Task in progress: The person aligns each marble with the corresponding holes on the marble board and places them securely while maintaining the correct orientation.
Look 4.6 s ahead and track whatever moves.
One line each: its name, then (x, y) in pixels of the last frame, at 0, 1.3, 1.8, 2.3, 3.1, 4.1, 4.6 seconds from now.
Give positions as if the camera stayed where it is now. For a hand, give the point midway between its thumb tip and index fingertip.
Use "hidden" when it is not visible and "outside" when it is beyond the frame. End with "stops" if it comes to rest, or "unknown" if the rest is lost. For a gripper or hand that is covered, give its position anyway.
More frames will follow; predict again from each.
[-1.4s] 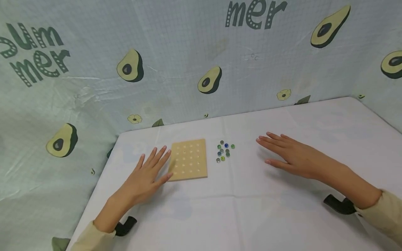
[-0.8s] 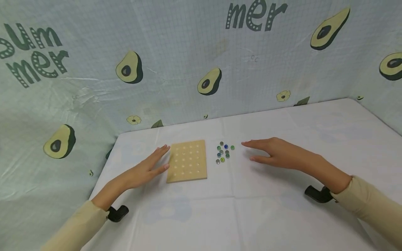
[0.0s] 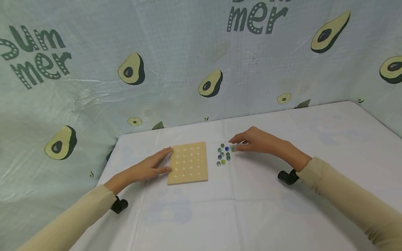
green glass marble: (233, 149) (233, 148) (229, 140) (220, 141) (190, 147) (180, 145) (178, 146)
right hand: (230, 148) (230, 150) (228, 143) (218, 143) (188, 148) (178, 145) (176, 147)

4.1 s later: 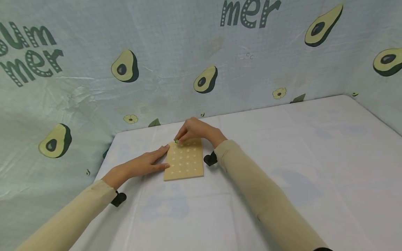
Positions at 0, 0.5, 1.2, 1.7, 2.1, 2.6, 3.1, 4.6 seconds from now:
right hand: (175, 142) (172, 144) (171, 147) (184, 142) (209, 141) (216, 139) (216, 141) (209, 139)

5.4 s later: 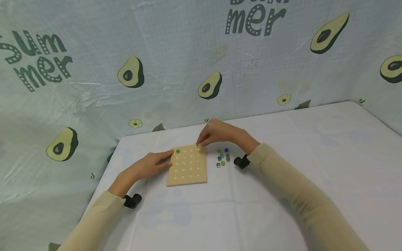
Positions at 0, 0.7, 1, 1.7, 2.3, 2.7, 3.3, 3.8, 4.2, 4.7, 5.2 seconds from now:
brown glass marble: (199, 146) (189, 147) (186, 147) stops
right hand: (196, 147) (187, 149) (185, 148) (182, 150) (182, 150) (181, 150) (182, 151) (203, 139) (225, 145) (224, 152) (224, 151)

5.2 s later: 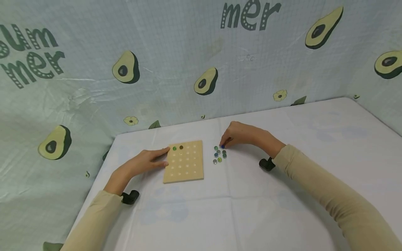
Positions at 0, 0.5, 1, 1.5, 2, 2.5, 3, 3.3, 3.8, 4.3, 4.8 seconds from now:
dark blue glass marble: (222, 146) (223, 144) (216, 144) (208, 145) (197, 145) (191, 145) (188, 144) stops
right hand: (220, 148) (220, 147) (214, 145) (206, 147) (196, 147) (189, 147) (186, 145) (184, 146) (184, 146) (185, 146) (196, 144)

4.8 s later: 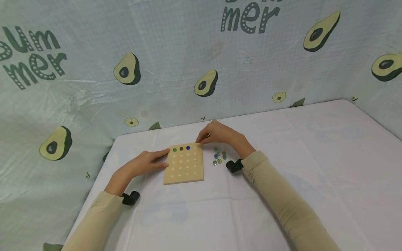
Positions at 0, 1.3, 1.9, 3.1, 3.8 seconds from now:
green glass marble: (215, 149) (215, 150) (216, 146) (210, 147) (199, 145)
right hand: (196, 145) (213, 151) (214, 148) (208, 149) (197, 148)

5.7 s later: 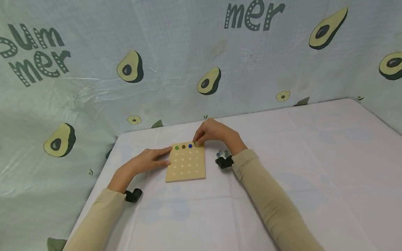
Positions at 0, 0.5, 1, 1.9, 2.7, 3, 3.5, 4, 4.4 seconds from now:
grayish clear glass marble: (226, 152) (226, 152) (226, 152) (226, 152) (226, 151) (226, 150) (225, 151) (221, 150) (216, 149)
right hand: (193, 144) (193, 145) (194, 145) (224, 150) (225, 153) (224, 152) (223, 153) (219, 152) (215, 150)

